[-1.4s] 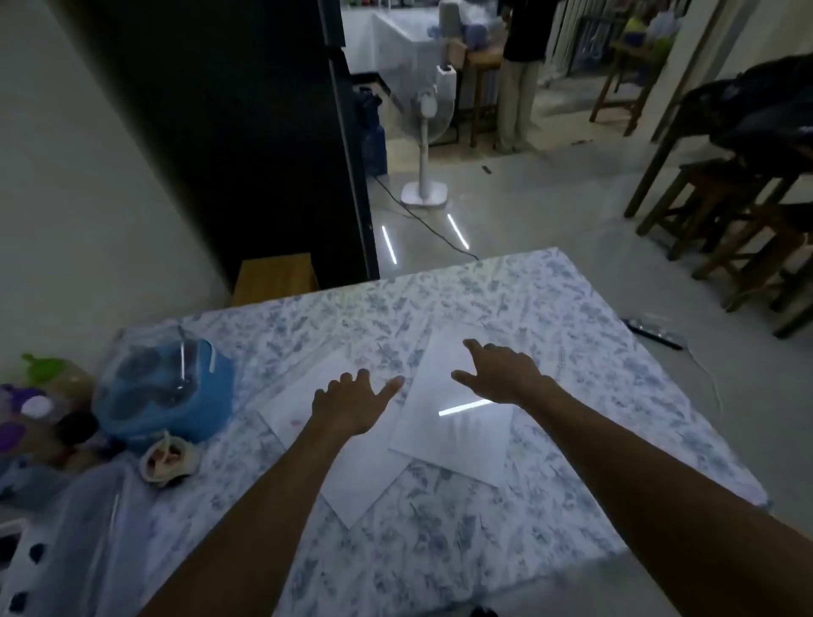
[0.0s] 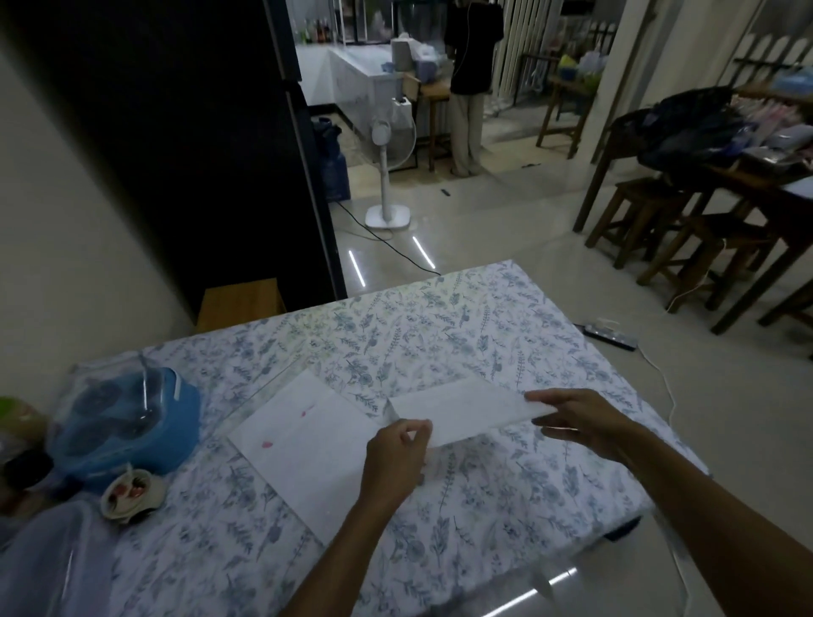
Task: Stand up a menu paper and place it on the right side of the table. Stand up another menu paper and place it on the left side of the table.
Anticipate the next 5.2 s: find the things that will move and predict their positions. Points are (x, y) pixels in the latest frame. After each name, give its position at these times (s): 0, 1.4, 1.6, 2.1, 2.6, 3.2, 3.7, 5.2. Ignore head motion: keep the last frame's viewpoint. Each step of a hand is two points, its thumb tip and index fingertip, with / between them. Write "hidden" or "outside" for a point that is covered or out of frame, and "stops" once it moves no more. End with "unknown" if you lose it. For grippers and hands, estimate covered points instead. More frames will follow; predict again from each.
Thai food menu stand: (467, 410) (429, 324) stops
Chinese food menu stand: (315, 452) (315, 452) (315, 452) (315, 452) (315, 452) (303, 433) (302, 460) (285, 372)
left hand: (428, 419)/(431, 433) (406, 370)/(386, 369) (399, 376)/(376, 372) (316, 448)/(297, 443) (302, 491)/(278, 491) (232, 477)/(238, 464) (229, 507)/(227, 493) (218, 370)/(214, 363)
right hand: (545, 414)/(528, 402) (472, 332)/(478, 334) (473, 351)/(482, 354) (382, 417)/(394, 415) (373, 447)/(384, 433) (379, 432)/(360, 434) (372, 442)/(364, 437) (329, 326)/(334, 326)

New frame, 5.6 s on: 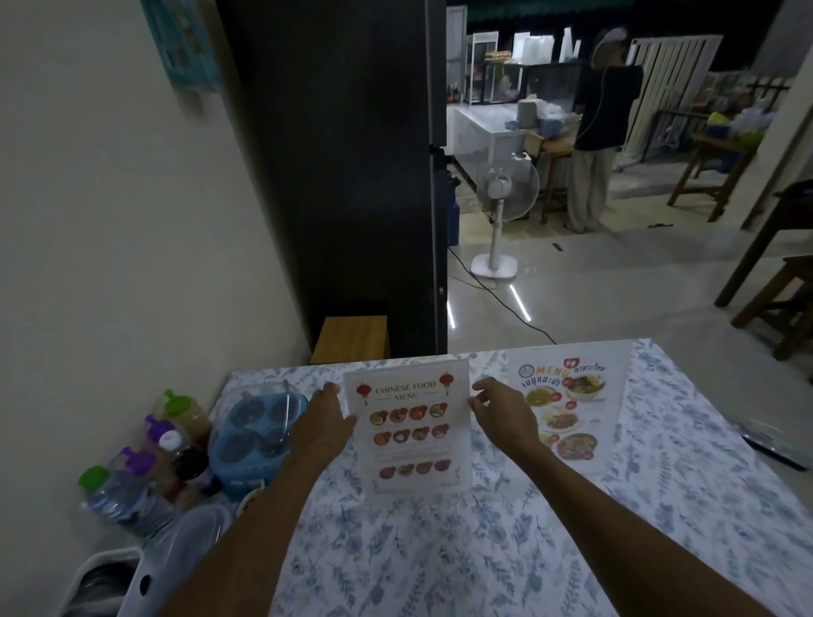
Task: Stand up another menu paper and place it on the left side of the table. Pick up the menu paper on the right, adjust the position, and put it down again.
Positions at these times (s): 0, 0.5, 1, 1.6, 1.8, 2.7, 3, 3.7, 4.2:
Thai food menu stand: (567, 411) (567, 411) (567, 411) (555, 407) (560, 390) (627, 315) (622, 314) (624, 322) (624, 322)
left hand: (358, 413)/(340, 392) (432, 417)/(402, 392) (553, 451)/(519, 427) (541, 440)/(508, 432) (553, 421)/(520, 417) (615, 338)/(592, 338) (612, 343)/(593, 338) (610, 358)/(586, 350) (575, 426)/(548, 415)
right hand: (471, 395)/(477, 385) (537, 415)/(541, 405) (669, 469)/(672, 460) (594, 444)/(603, 433) (602, 424)/(607, 418) (657, 342)/(668, 343) (665, 354)/(672, 356) (671, 368)/(683, 357) (617, 414)/(632, 396)

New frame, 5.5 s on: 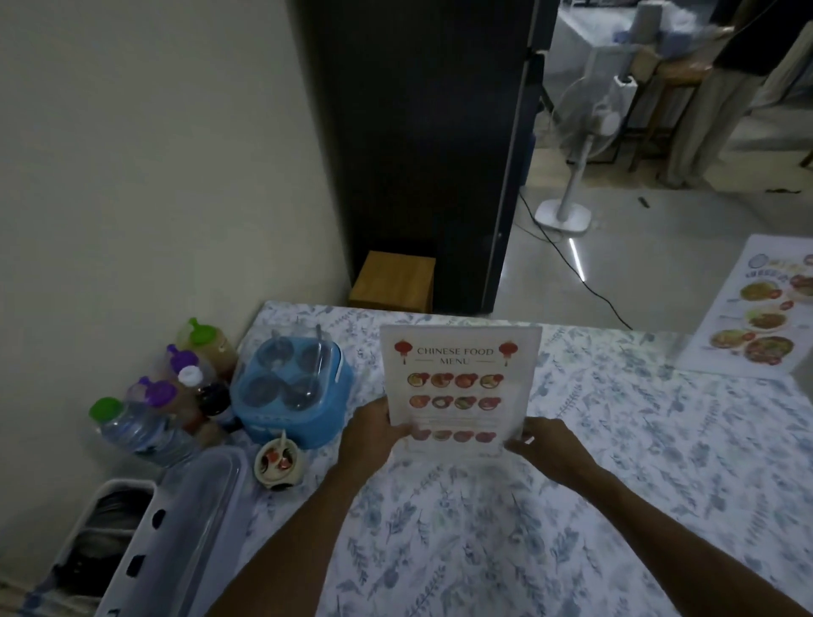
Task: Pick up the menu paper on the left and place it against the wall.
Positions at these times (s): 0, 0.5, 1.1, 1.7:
Chinese food menu stand: (456, 394) (370, 246) (273, 262) (262, 260)
left hand: (422, 425)/(415, 403) (341, 276)/(331, 255) (249, 279)/(238, 279) (250, 281)/(248, 284)
right hand: (508, 438)/(505, 423) (424, 298)/(423, 289) (324, 303)/(325, 299) (312, 303)/(314, 298)

